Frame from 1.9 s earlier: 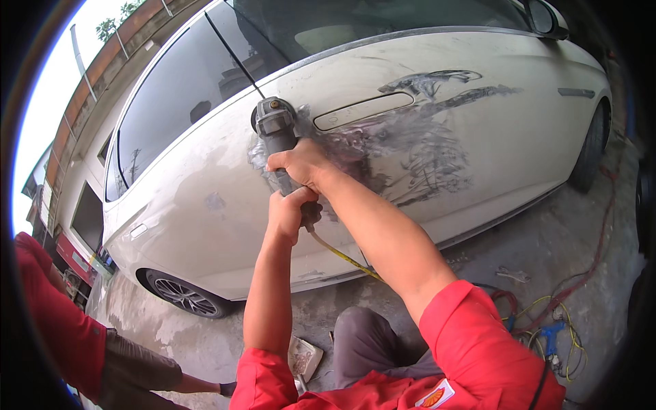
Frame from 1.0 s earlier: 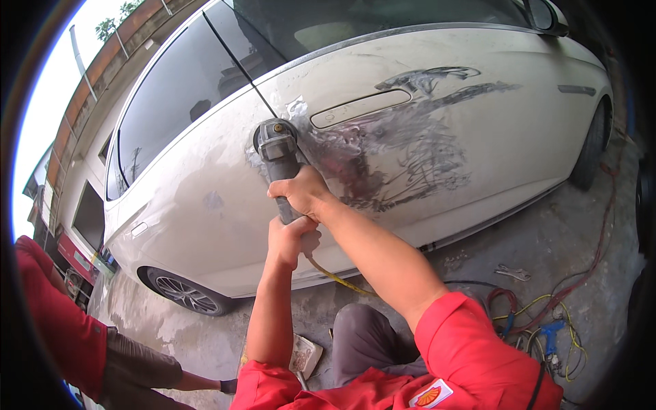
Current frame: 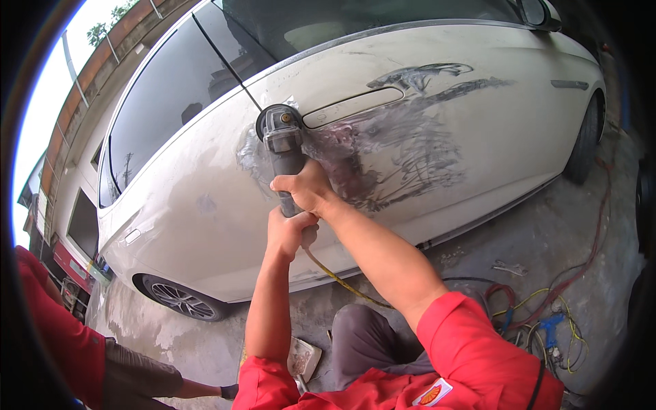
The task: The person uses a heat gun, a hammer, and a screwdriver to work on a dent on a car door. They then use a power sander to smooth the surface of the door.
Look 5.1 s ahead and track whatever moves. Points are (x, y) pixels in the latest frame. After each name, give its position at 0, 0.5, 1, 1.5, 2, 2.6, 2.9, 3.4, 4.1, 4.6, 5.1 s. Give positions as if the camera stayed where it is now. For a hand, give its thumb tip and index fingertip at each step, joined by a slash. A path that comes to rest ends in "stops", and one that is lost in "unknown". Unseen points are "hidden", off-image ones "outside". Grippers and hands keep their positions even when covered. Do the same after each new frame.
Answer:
gray corded power sander: (286, 154) (286, 168) (324, 208) (367, 218) (405, 191) (410, 177) (373, 187) (436, 184) (381, 182) (359, 195) (362, 188)
left hand: (311, 216)/(310, 215) (315, 227)/(313, 226) (353, 263)/(352, 258) (386, 274)/(384, 270) (406, 252)/(404, 245) (416, 243)/(412, 232) (406, 245)/(402, 237) (403, 240)/(398, 218) (414, 240)/(413, 230) (404, 244)/(396, 222) (400, 246)/(397, 220)
right hand: (276, 183)/(283, 180) (279, 199)/(285, 190) (317, 235)/(327, 224) (356, 247)/(363, 231) (384, 218)/(391, 207) (389, 210)/(394, 200) (368, 223)/(375, 202) (416, 210)/(419, 200) (381, 215)/(387, 197) (362, 224)/(370, 200) (360, 221)/(370, 198)

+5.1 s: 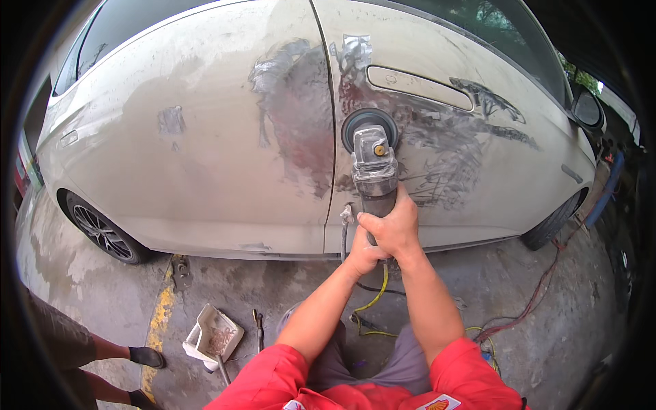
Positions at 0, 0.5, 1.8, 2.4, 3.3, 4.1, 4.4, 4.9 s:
gray corded power sander: (376, 176) (369, 185) (366, 221) (371, 181) (370, 169) (356, 197) (401, 171) (387, 188)
left hand: (394, 254)/(395, 225) (397, 261)/(396, 225) (400, 277)/(398, 249) (395, 258)/(397, 232) (387, 247)/(385, 226) (368, 269)/(367, 238) (389, 249)/(391, 238) (397, 247)/(398, 233)
right hand: (366, 214)/(382, 192) (368, 224)/(382, 199) (370, 251)/(382, 229) (378, 222)/(388, 197) (368, 211)/(375, 190) (351, 234)/(361, 211) (391, 209)/(396, 195) (392, 222)/(402, 204)

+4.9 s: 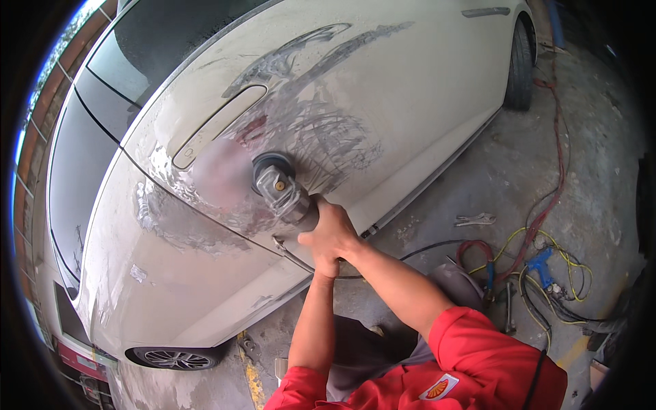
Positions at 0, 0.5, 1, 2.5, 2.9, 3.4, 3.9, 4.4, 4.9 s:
gray corded power sander: (290, 201) (291, 171) (333, 97) (310, 63) (240, 97) (315, 67) (332, 64) (390, 77) (381, 81)
left hand: (345, 236)/(341, 221) (355, 205)/(347, 188) (376, 178)/(374, 165) (355, 132)/(358, 124) (324, 138)/(327, 131) (377, 126)/(377, 124) (393, 126)/(390, 122) (432, 133)/(425, 126) (427, 136)/(419, 128)
right hand: (306, 229)/(312, 204) (316, 195)/(320, 168) (332, 139)/(343, 120) (303, 97)/(321, 82) (258, 129)/(277, 106) (325, 98)/(342, 89) (348, 96)/(359, 86) (398, 104)/(404, 89) (391, 109)/(395, 90)

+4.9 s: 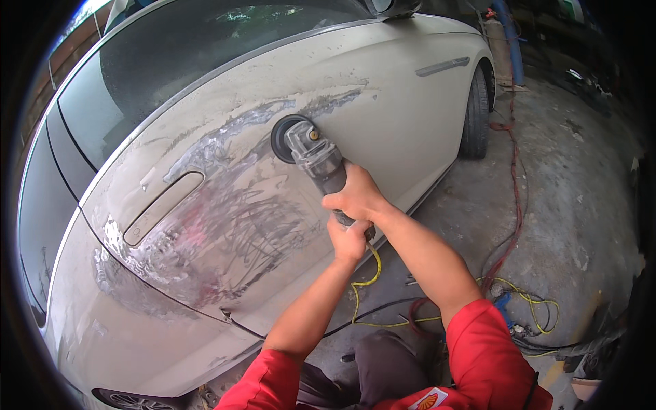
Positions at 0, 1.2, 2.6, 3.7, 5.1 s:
gray corded power sander: (322, 161) (376, 108) (301, 177) (320, 143) (283, 213)
left hand: (368, 215)/(360, 207) (378, 172)/(369, 177) (338, 246)/(336, 241) (331, 228)/(332, 224) (313, 286)/(312, 280)
right hand: (329, 192)/(336, 170) (359, 126)/(362, 131) (297, 213)/(305, 197) (298, 183)/(313, 169) (273, 256)/(281, 236)

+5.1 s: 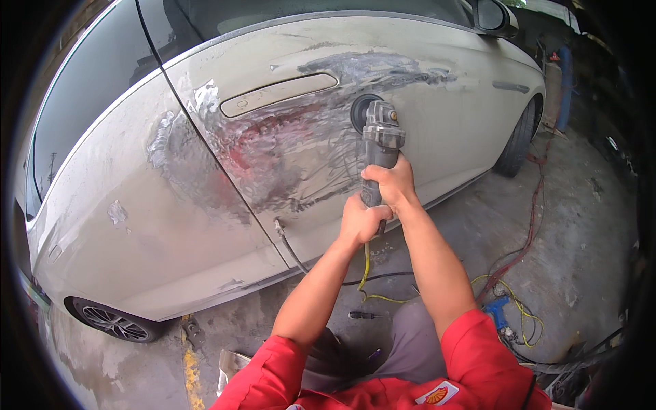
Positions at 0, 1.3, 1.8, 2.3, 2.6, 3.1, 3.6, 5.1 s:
gray corded power sander: (381, 141) (376, 135) (336, 166) (332, 188) (378, 175) (358, 151) (388, 146) (372, 204)
left hand: (384, 214)/(381, 210) (394, 201)/(391, 196) (370, 228)/(369, 219) (364, 243)/(362, 234) (379, 233)/(374, 225) (372, 218)/(370, 211) (382, 214)/(376, 207) (371, 253)/(368, 245)
right hand: (364, 173)/(371, 161) (370, 166)/(375, 154) (338, 196)/(345, 177) (337, 220)/(343, 200) (365, 202)/(370, 191) (354, 185)/(361, 173) (370, 175)/(376, 171) (360, 224)/(368, 216)

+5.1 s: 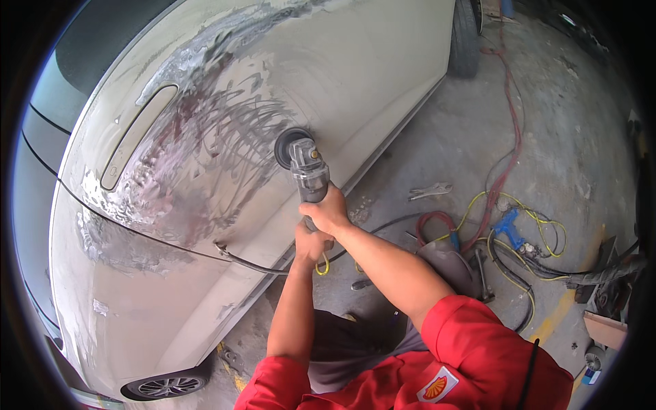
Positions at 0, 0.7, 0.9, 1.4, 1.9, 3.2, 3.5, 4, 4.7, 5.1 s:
gray corded power sander: (310, 174) (321, 163) (333, 182) (309, 153) (304, 134) (286, 217) (309, 191) (279, 239) (265, 208) (256, 212)
left hand: (331, 228)/(326, 219) (332, 228)/(325, 218) (331, 240)/(326, 231) (319, 219)/(315, 208) (323, 207)/(320, 197) (326, 243)/(317, 236) (334, 236)/(324, 227) (324, 248)/(317, 242) (324, 235)/(315, 219) (325, 230)/(318, 212)
right hand: (302, 203)/(311, 189) (311, 195)/(318, 190) (315, 206)/(322, 203) (293, 184)/(303, 174) (292, 167)/(303, 160) (294, 243)/(294, 221) (302, 225)/(306, 213) (294, 258)/(294, 236) (275, 241)/(279, 215) (272, 242)/(270, 213)

